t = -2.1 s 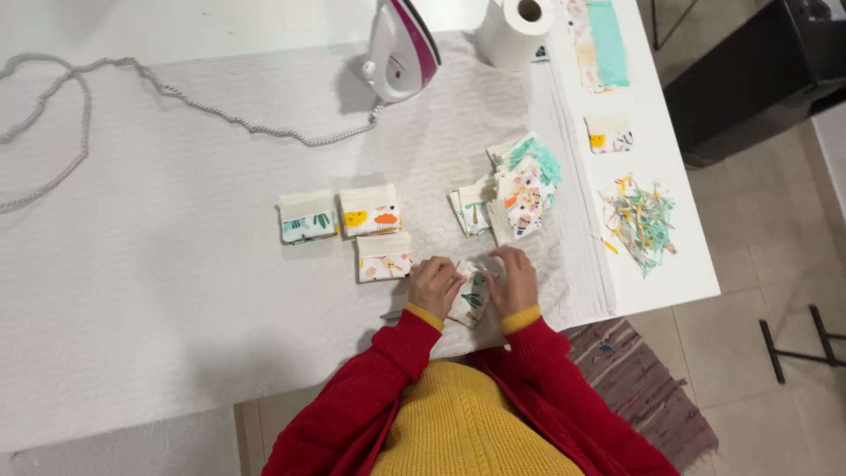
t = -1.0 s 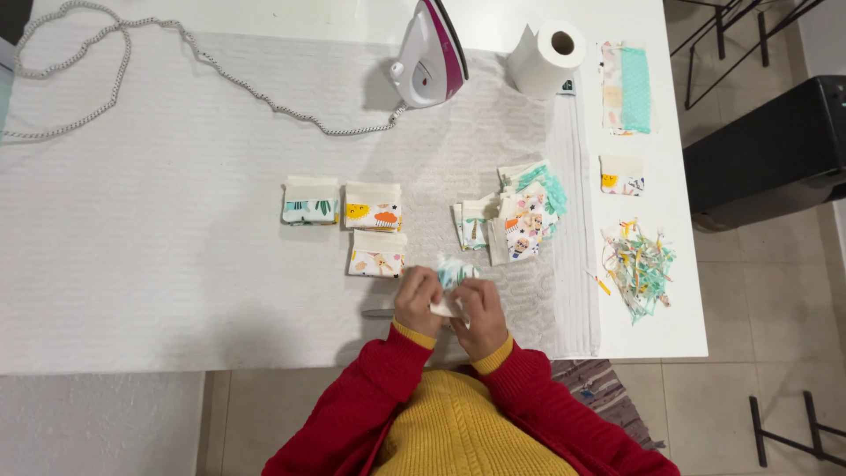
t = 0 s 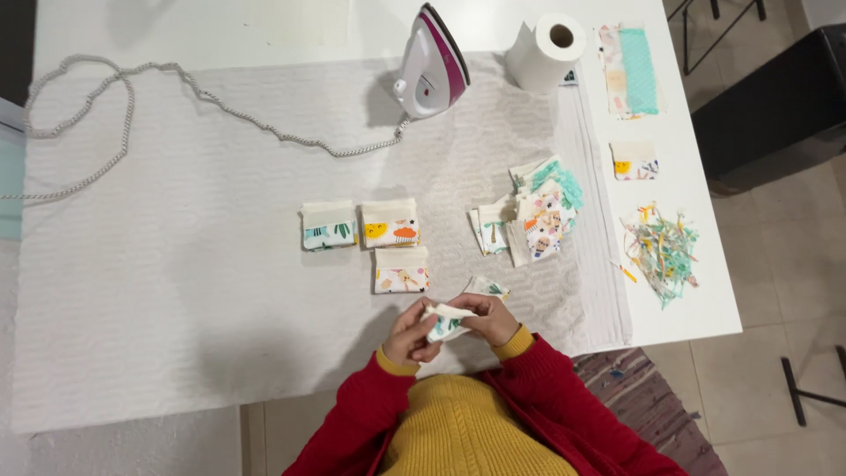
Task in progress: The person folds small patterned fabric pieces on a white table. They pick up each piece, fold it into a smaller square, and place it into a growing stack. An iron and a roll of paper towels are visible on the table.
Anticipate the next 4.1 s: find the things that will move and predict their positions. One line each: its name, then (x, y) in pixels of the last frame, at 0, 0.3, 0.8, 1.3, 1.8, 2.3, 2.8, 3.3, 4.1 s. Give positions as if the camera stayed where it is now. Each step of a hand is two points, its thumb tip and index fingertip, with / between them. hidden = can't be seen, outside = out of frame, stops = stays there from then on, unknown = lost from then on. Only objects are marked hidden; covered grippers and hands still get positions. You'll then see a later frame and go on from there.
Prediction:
fabric pouch with green plant and teal print: (448, 321) (445, 313) (451, 326) (446, 341) (430, 290) (432, 291) (447, 285) (436, 301) (431, 301)
left hand: (431, 318)/(435, 315) (417, 298)/(427, 312) (424, 316)/(435, 337) (418, 309)/(437, 346) (418, 298)/(418, 301) (420, 298)/(419, 286) (429, 309)/(427, 292) (409, 278)/(411, 283) (450, 304)/(436, 266)
right hand: (462, 322)/(448, 310) (474, 314)/(452, 324) (470, 305)/(450, 314) (476, 318)/(466, 333) (452, 310)/(449, 322) (446, 310)/(443, 301) (467, 285)/(457, 283) (450, 294)/(446, 290) (454, 301)/(452, 295)

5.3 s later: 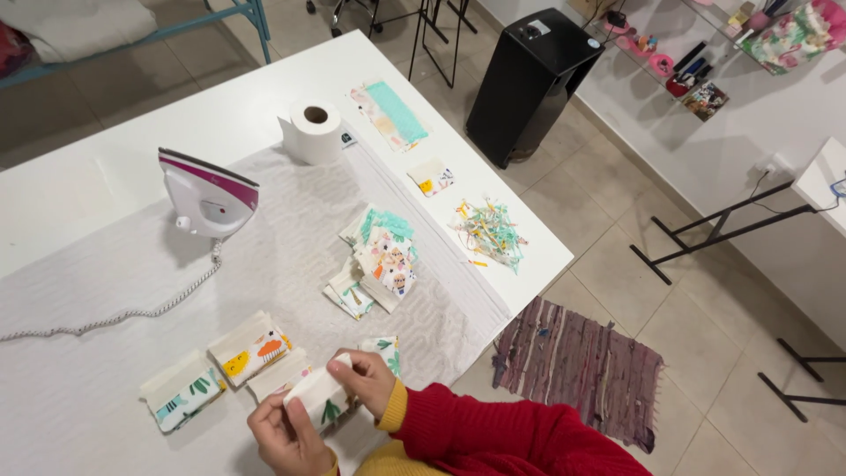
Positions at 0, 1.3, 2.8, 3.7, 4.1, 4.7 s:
fabric pouch with green plant and teal print: (321, 394) (339, 393) (239, 446) (222, 439) stops
fabric pouch with yellow bee print: (379, 357) (379, 357) (381, 371) (379, 385) (358, 387) (336, 378)
left hand: (293, 401)/(282, 397) (304, 388)/(303, 384) (251, 427)/(237, 415) (365, 389)/(376, 375) (366, 389)/(363, 390) (350, 385)/(331, 376)
right hand: (332, 363)/(332, 382) (364, 368)/(362, 367) (390, 346)/(386, 335) (383, 367)/(377, 360) (362, 411)/(368, 379) (361, 384)/(358, 376)

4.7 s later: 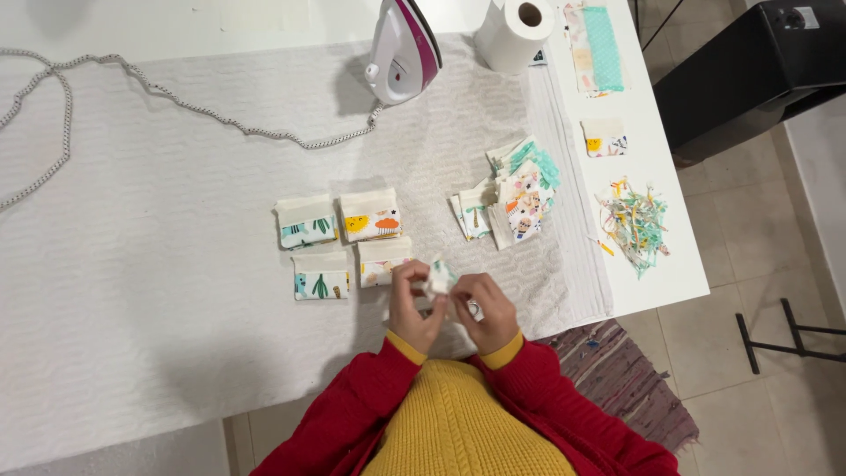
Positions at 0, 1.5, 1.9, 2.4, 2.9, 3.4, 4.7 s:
fabric pouch with yellow bee print: (440, 280) (433, 302) (431, 313) (426, 307) (452, 312) (454, 325) (431, 282)
left hand: (444, 293)/(431, 276) (430, 313)/(432, 306) (422, 323)/(438, 310) (396, 282)/(423, 293) (417, 304)/(450, 320) (423, 301)/(448, 328) (423, 284)/(425, 285)
right hand: (455, 297)/(457, 289) (453, 302)/(449, 282) (457, 295)/(451, 282) (455, 307)/(442, 326) (479, 285)/(478, 315) (478, 297)/(450, 304) (443, 306)/(441, 290)

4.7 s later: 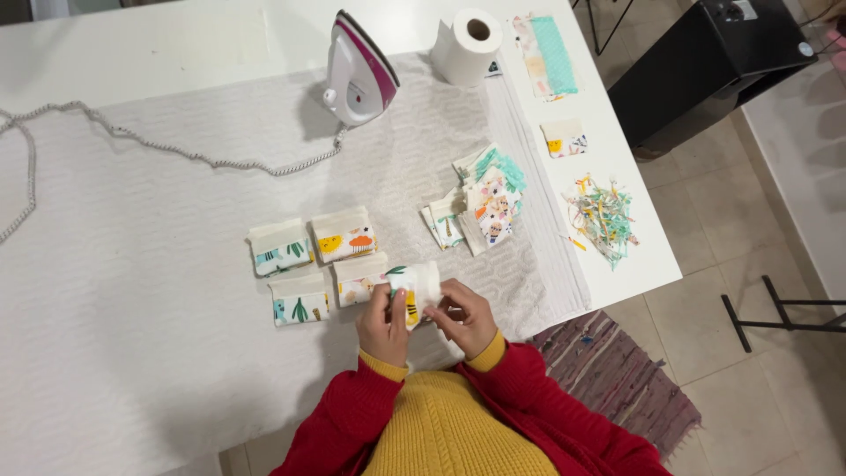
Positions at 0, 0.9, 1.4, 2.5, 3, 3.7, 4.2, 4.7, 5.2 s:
fabric pouch with yellow bee print: (412, 292) (398, 287) (445, 308) (420, 286) (411, 329) (300, 303) (297, 297) (306, 306) (306, 306)
fabric pouch with pink and orange print: (488, 213) (488, 213) (488, 213) (488, 213) (488, 213) (488, 213) (488, 213) (491, 208) (432, 267)
left hand: (404, 294)/(407, 296) (385, 287)/(375, 279) (422, 299)/(421, 285) (448, 321)/(444, 309) (399, 301)/(392, 307) (278, 288)/(268, 293) (317, 312)/(315, 281) (320, 307)/(306, 284) (432, 297)/(423, 275)
right hand: (426, 314)/(422, 298) (431, 305)/(427, 298) (438, 307)/(448, 284) (449, 290)/(426, 294) (421, 318)/(416, 317) (317, 297)/(328, 288) (327, 289)/(327, 280) (469, 246)/(484, 233) (444, 293)/(451, 285)

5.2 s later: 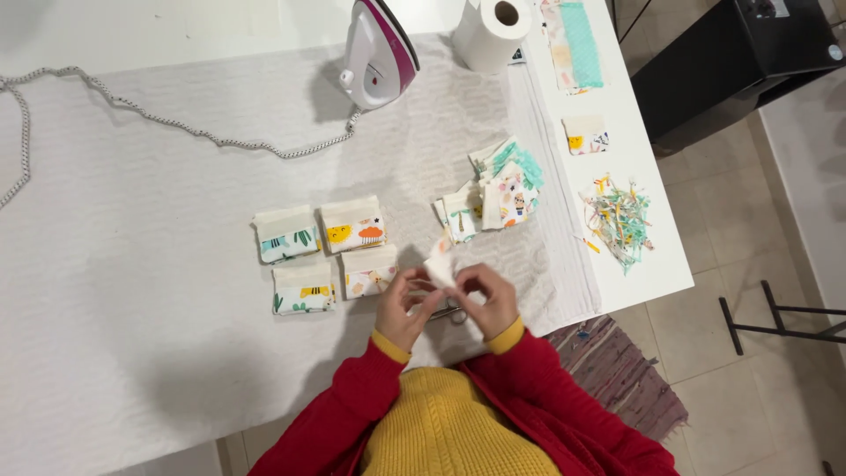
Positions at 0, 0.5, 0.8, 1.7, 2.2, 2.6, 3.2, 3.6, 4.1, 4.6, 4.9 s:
fabric pouch with pink and orange print: (440, 263) (423, 289) (421, 285) (407, 317) (439, 300) (504, 287) (542, 269) (511, 279) (528, 275) (535, 276) (535, 285)
left hand: (438, 294)/(430, 270) (433, 298)/(422, 280) (435, 303)/(426, 288) (411, 308)/(388, 320) (448, 288)/(429, 265) (508, 274)/(481, 257) (515, 282)/(530, 268) (492, 290)/(500, 285) (494, 257)/(520, 281) (518, 271)/(540, 280) (519, 268)/(538, 279)
right hand: (450, 291)/(458, 283) (436, 311)/(447, 286) (435, 317)/(441, 290) (404, 342)/(403, 334) (437, 334)/(440, 319) (501, 312)/(511, 296) (559, 261)/(563, 247) (524, 271)/(523, 257) (547, 272)/(535, 284) (542, 262)/(536, 270) (535, 261)/(522, 270)

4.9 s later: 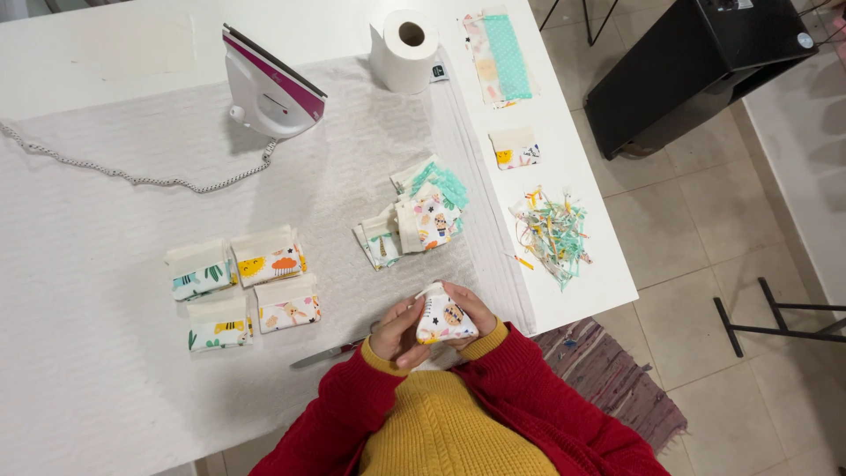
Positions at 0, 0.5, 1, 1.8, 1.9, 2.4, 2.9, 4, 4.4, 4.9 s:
fabric pouch with pink and orange print: (443, 315) (424, 309) (416, 303) (422, 303) (422, 304) (409, 309) (406, 303) (439, 313) (429, 314) (424, 315)
left hand: (416, 300)/(438, 310) (408, 298)/(409, 294) (418, 299)/(417, 281) (404, 296)/(403, 283) (403, 296)/(402, 283) (391, 292)/(397, 285) (387, 302)/(395, 288) (414, 320)/(428, 318) (406, 313)/(416, 300) (414, 312)/(410, 296)
right hand: (450, 287)/(437, 298) (432, 313)/(428, 319) (439, 292)/(437, 285) (440, 296)/(444, 283) (443, 288)/(444, 278) (432, 308)/(433, 307) (424, 337)/(428, 324) (453, 306)/(462, 303) (445, 309)/(456, 306) (437, 315)/(441, 303)

